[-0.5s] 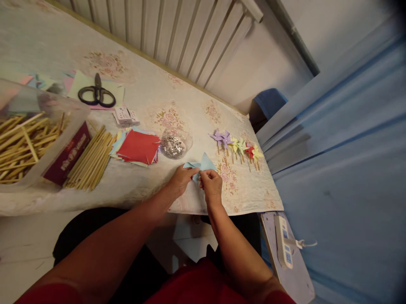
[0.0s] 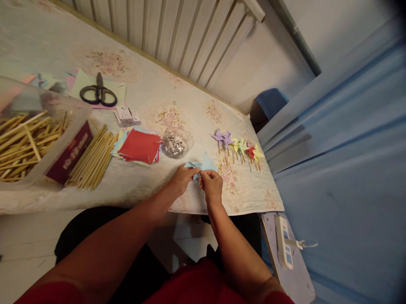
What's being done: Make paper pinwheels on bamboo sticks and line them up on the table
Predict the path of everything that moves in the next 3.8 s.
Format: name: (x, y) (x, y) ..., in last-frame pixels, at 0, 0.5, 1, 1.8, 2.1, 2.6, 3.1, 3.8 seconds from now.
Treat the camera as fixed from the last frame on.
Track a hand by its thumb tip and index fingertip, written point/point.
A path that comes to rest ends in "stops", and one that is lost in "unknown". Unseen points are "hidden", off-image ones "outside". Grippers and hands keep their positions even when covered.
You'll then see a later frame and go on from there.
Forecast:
light blue paper pinwheel: (201, 167) (202, 172) (202, 179) (208, 166) (203, 167) (200, 168) stops
left hand: (202, 169)/(200, 169) (202, 171)/(201, 169) (202, 182)/(204, 180) (200, 163)/(202, 167) (203, 169)/(202, 170) (201, 168)/(201, 169) stops
right hand: (201, 171)/(201, 177) (222, 165)/(221, 168) (203, 179)/(205, 179) (210, 166)/(209, 168) (205, 167)/(205, 169) (201, 168)/(202, 171) (207, 169)/(205, 169) (204, 181)/(200, 178)

